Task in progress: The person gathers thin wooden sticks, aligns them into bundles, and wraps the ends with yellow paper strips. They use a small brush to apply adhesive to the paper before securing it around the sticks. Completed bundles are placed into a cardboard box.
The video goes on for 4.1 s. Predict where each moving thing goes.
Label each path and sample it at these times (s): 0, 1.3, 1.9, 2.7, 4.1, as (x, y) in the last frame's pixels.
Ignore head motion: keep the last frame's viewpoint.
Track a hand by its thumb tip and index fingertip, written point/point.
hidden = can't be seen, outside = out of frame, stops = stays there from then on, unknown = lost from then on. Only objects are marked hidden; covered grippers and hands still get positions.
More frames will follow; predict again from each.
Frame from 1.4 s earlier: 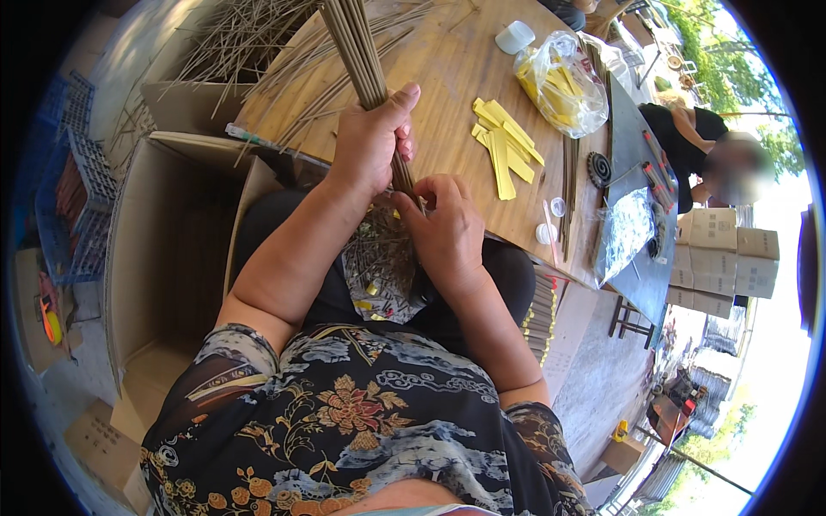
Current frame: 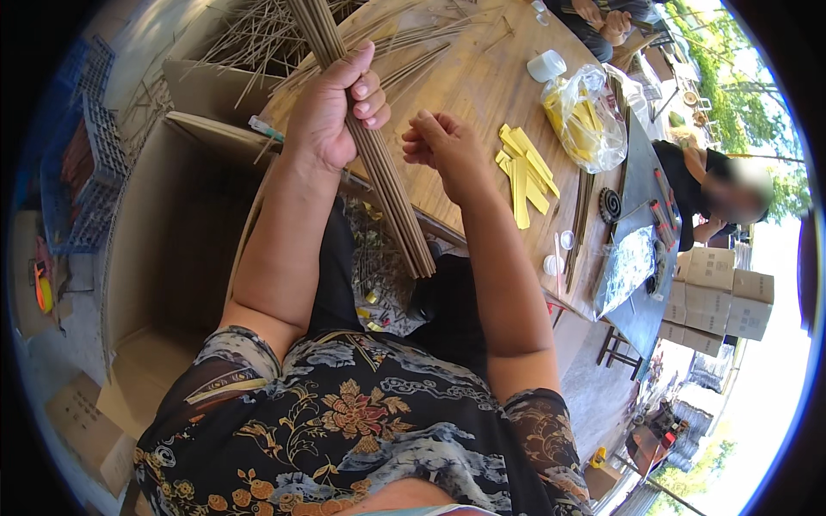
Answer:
bundle of thin wooden sticks: (360, 123) (387, 133) (395, 135) (406, 134) (404, 132)
left hand: (364, 43)/(359, 71) (408, 73)/(398, 108) (413, 74)/(404, 110) (429, 89)/(424, 111) (427, 88)/(425, 113)
right hand: (412, 116)/(409, 127) (491, 239)/(488, 214) (517, 253)/(521, 242) (422, 208)/(442, 199) (419, 205)/(437, 202)

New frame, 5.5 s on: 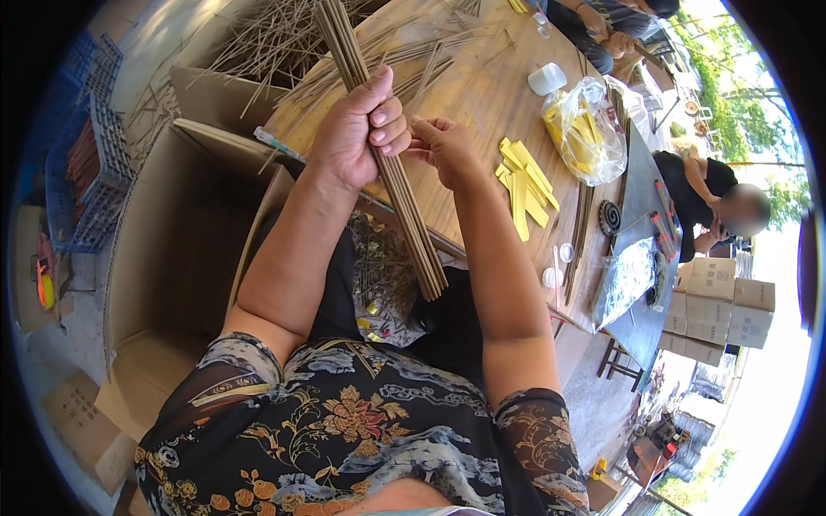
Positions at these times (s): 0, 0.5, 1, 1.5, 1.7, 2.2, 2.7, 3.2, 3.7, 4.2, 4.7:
bundle of thin wooden sticks: (381, 142) (384, 124) (398, 143) (400, 140) (400, 140) (398, 141) (358, 132) (381, 135) (379, 113) (401, 157) (396, 163)
thin wooden stick: hidden hidden hidden hidden hidden hidden (428, 205) (441, 113) hidden hidden hidden
left hand: (380, 68)/(376, 100) (401, 79)/(393, 106) (414, 91)/(410, 131) (418, 94)/(420, 128) (417, 95)/(420, 128) (412, 92)/(413, 126) (330, 51)/(336, 83) (378, 67)/(380, 97) (405, 85)/(401, 115) (411, 91)/(410, 121) (404, 86)/(399, 116)
right hand: (416, 123)/(417, 132) (393, 220)/(413, 221) (405, 214)/(418, 206) (419, 215)/(434, 211) (418, 215)/(434, 212) (429, 212)/(436, 212) (492, 284)/(500, 280) (437, 145)/(437, 154) (394, 217)/(412, 206) (394, 225)/(403, 238) (391, 233)/(403, 246)

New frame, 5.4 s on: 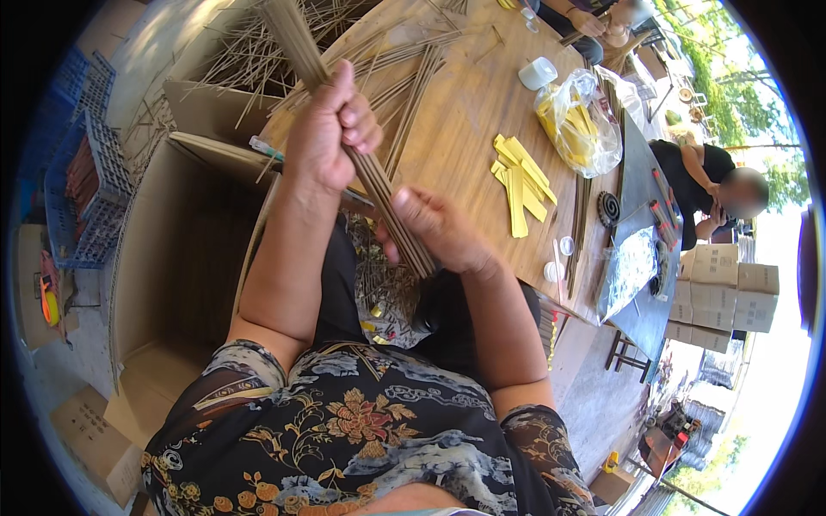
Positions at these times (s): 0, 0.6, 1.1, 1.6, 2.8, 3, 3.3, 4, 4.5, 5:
bundle of thin wooden sticks: (354, 144) (348, 137) (358, 141) (361, 144) (477, 123) (525, 137) (533, 133) (543, 138) (565, 225) (546, 218)
thin wooden stick: hidden (414, 108) (439, 120) (398, 154) hidden hidden hidden hidden hidden hidden
left hand: (341, 65)/(344, 101) (338, 61)/(342, 96) (348, 66)/(352, 100) (345, 66)/(355, 97) (582, 108)/(554, 122) (600, 181)/(570, 174) (587, 180)/(561, 176) (661, 120)/(627, 123) (652, 111)/(624, 151) (638, 79)/(616, 127)
right hand: (398, 189)/(388, 209) (398, 143)/(410, 156) (443, 166)/(448, 152) (420, 210)/(420, 185) (429, 206)/(435, 200) (459, 180)/(463, 170) (465, 172)/(472, 159) (463, 177)/(464, 184) (506, 293)/(503, 289) (483, 262)/(488, 274)

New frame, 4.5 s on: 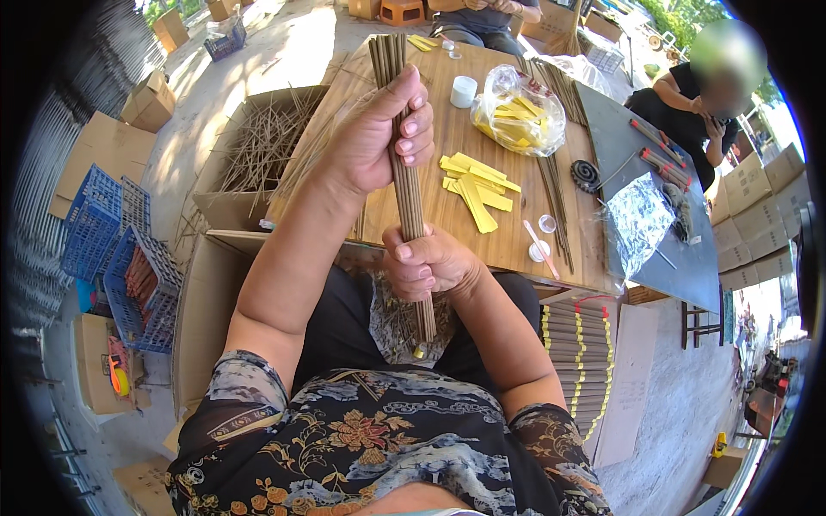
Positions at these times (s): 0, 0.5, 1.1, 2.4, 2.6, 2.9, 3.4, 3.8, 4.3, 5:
bundle of thin wooden sticks: (405, 181) (397, 185) (411, 189) (413, 224) (415, 219) (413, 220) (420, 206) (427, 207) (433, 207) (446, 207)
thin wooden stick: hidden hidden hidden (403, 213) (381, 177) (275, 65) hidden hidden hidden hidden
thin wooden stick: hidden hidden hidden hidden hidden hidden hidden hidden (363, 181) (372, 199)
left hand: (403, 69)/(416, 106) (374, 63)/(408, 97) (402, 146)/(396, 164) (393, 130)/(383, 118) (336, 90)/(328, 83) (191, 55)/(184, 58) (324, 152)/(319, 152) (363, 184)/(351, 187) (372, 185)/(361, 185) (381, 180)/(378, 185)
right hand: (400, 252)/(410, 254) (384, 239)/(401, 249) (400, 237)/(413, 247) (406, 231)/(424, 257) (409, 234)/(422, 255) (413, 232)/(424, 252) (422, 219)/(431, 234) (427, 216)/(435, 234) (432, 217)/(445, 237) (442, 209)/(447, 228)

